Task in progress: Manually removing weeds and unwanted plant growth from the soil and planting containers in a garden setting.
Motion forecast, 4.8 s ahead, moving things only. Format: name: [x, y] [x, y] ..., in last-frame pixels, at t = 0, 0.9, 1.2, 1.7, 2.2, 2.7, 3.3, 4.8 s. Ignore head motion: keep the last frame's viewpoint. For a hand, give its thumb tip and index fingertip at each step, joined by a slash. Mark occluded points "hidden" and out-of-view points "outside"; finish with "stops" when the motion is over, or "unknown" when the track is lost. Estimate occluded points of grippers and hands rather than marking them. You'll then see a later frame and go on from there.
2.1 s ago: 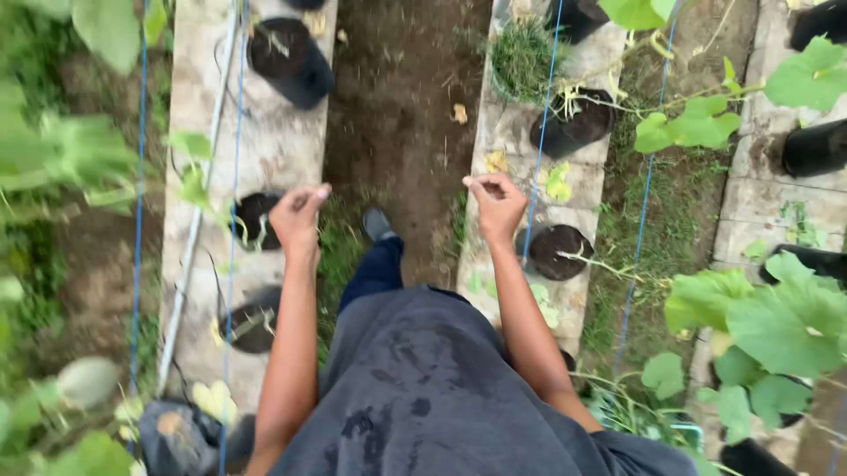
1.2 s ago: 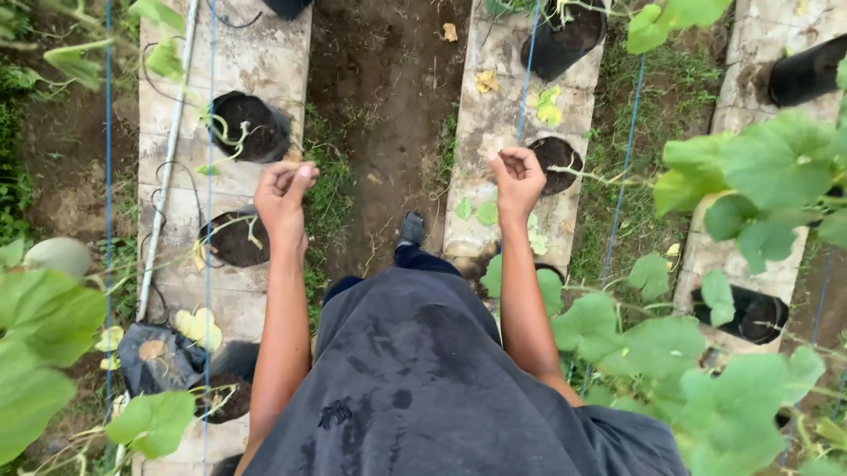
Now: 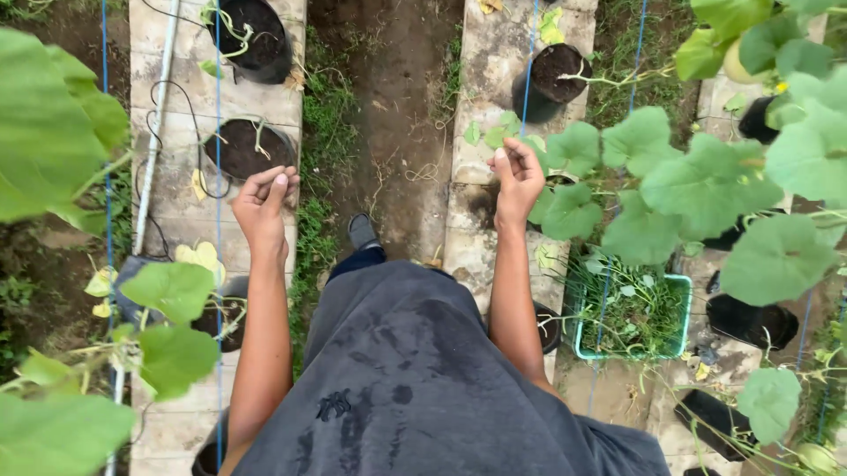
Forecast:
left hand: [283, 177]/[281, 169] [293, 293]/[300, 285] [251, 305]/[261, 299] [268, 353]/[279, 349] [311, 433]/[323, 436] outside [307, 419]/[315, 407] [352, 128]/[363, 116]
right hand: [499, 153]/[507, 141] [420, 241]/[418, 241] [365, 294]/[364, 293] [365, 354]/[364, 349] [428, 415]/[422, 413] [445, 448]/[439, 445] [414, 394]/[408, 392] [487, 107]/[480, 109]

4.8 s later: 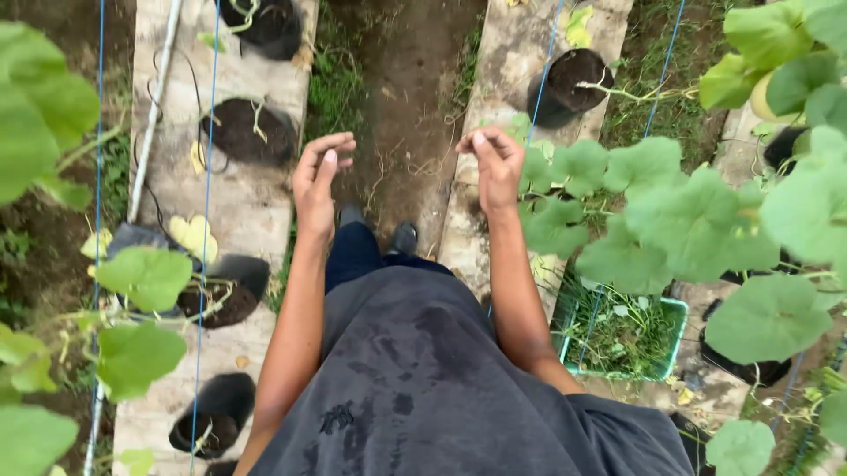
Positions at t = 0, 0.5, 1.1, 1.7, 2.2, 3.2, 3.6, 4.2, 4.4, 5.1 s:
bunch of green weeds: [472, 42] [472, 42] [472, 42] [472, 42] [472, 42] [472, 42] [472, 42] [472, 42] [472, 42] [456, 26]
left hand: [330, 151]/[344, 137] outside outside outside [462, 33]/[465, 29] [461, 66]/[463, 51] [464, 55]/[464, 39] [457, 51]/[471, 37] [457, 49]/[469, 43] [448, 33]/[453, 26]
right hand: [478, 137]/[471, 138] [477, 35]/[472, 35] outside [529, 8]/[526, 6] [486, 64]/[488, 60] [472, 78]/[479, 70] [470, 66]/[477, 58] [467, 63]/[473, 55] stops

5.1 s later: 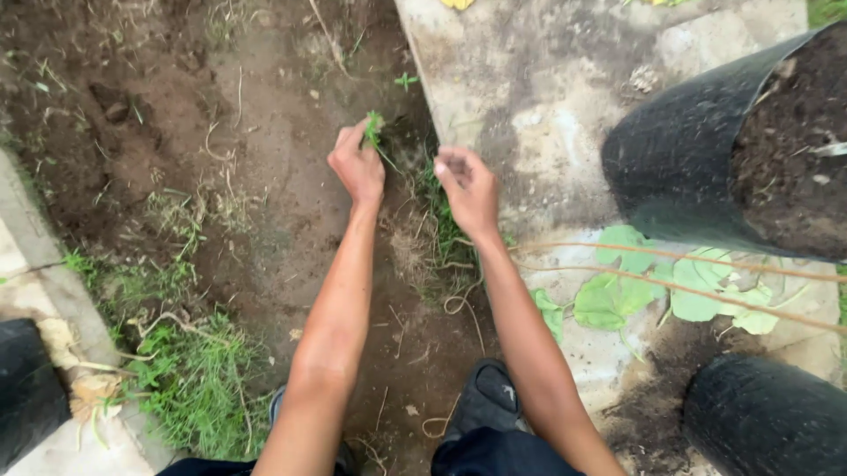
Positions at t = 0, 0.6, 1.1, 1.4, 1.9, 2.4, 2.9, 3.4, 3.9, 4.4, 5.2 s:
bunch of green weeds: [375, 131] [335, 141] [352, 160] [407, 177] [434, 219] [370, 195] [351, 147] [343, 140] [352, 141] [361, 138] [342, 152]
left hand: [368, 134]/[371, 115] [356, 136]/[357, 119] [373, 119]/[371, 109] [416, 121]/[414, 113] [412, 120]/[411, 110] [372, 120]/[369, 113] [370, 128]/[371, 121] [370, 129]/[370, 126] [380, 126]/[385, 116] [398, 132]/[391, 110] [364, 130]/[365, 124]
right hand: [440, 168]/[441, 151] [426, 85]/[417, 65] [397, 118]/[404, 116] [416, 111]/[418, 106] [433, 132]/[435, 114] [420, 140]/[426, 109] [406, 135]/[405, 125] [399, 137]/[400, 134] [388, 131]/[391, 122] [404, 140]/[387, 121] [408, 128]/[401, 126]

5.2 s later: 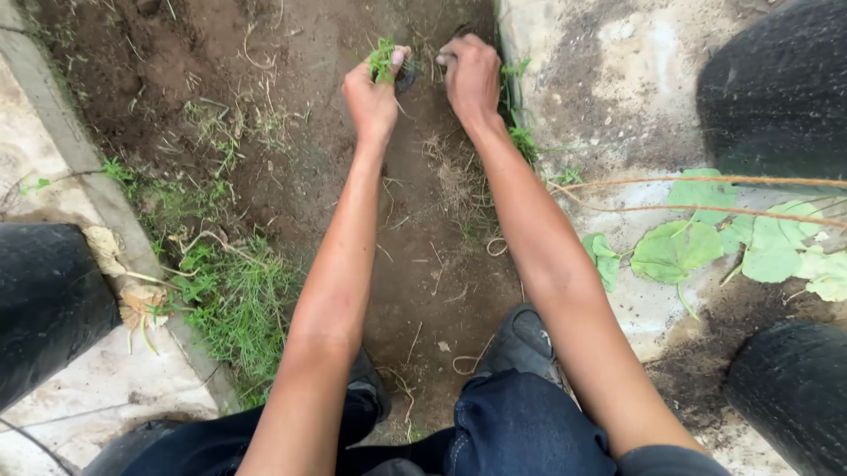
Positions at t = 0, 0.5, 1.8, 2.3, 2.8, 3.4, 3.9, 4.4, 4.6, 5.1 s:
bunch of green weeds: [383, 59] [415, 59] [415, 103] [418, 103] [418, 102] [425, 79] [468, 71] [478, 76] [454, 69] [436, 80]
left hand: [399, 52]/[400, 46] [433, 62]/[434, 49] [430, 100]/[421, 100] [435, 100]/[422, 113] [434, 99]/[422, 111] [447, 79]/[444, 79] [486, 75]/[490, 77] [486, 85]/[482, 62] [473, 60]/[477, 59] [455, 64]/[467, 75]
right hand: [449, 54]/[441, 52] [444, 69]/[437, 59] [476, 89]/[447, 58] [477, 93]/[477, 61] [480, 103]/[487, 108] [527, 107]/[493, 89] [509, 102]/[512, 94] [491, 52]/[488, 59] [498, 60]/[495, 67] [510, 117]/[512, 103]

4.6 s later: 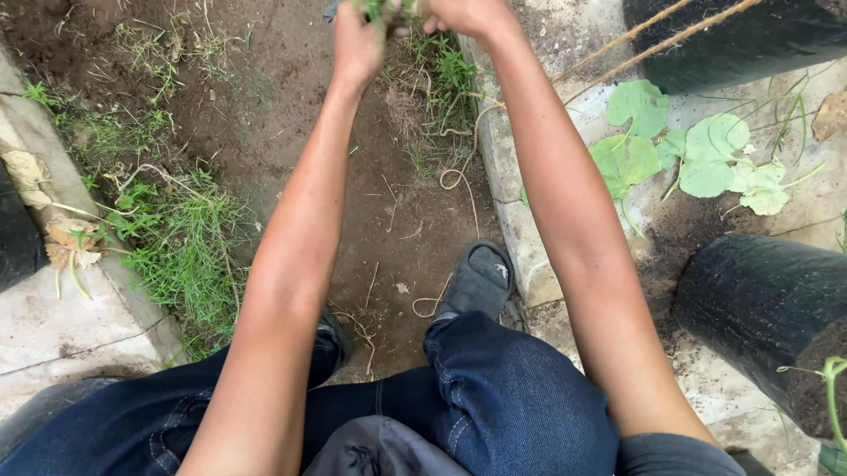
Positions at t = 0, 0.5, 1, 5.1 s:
bunch of green weeds: [377, 8] [362, 20] [399, 32] hidden
left hand: outside [378, 2]/[392, 17] [395, 29]/[405, 28] [377, 10]/[374, 17]
right hand: outside/[418, 8] [446, 72]/[446, 57] [450, 53]/[446, 42] [438, 118]/[435, 121]

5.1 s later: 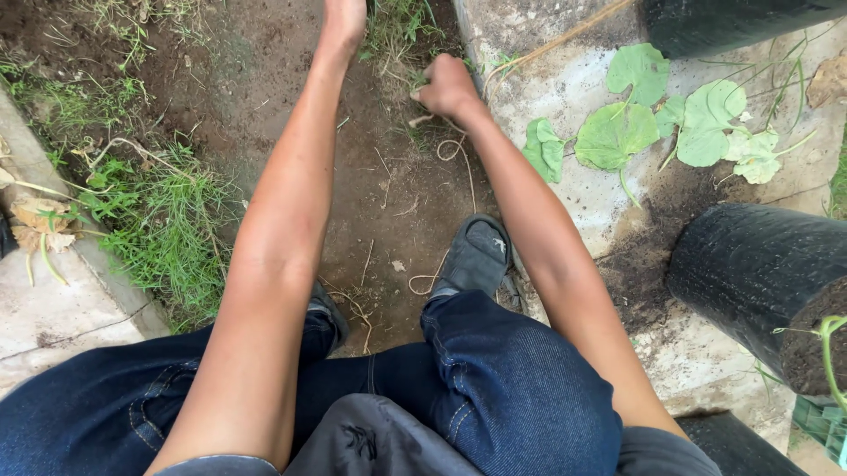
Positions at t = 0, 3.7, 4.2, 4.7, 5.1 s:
right hand: [426, 93]/[422, 96] [389, 17]/[396, 18] unknown

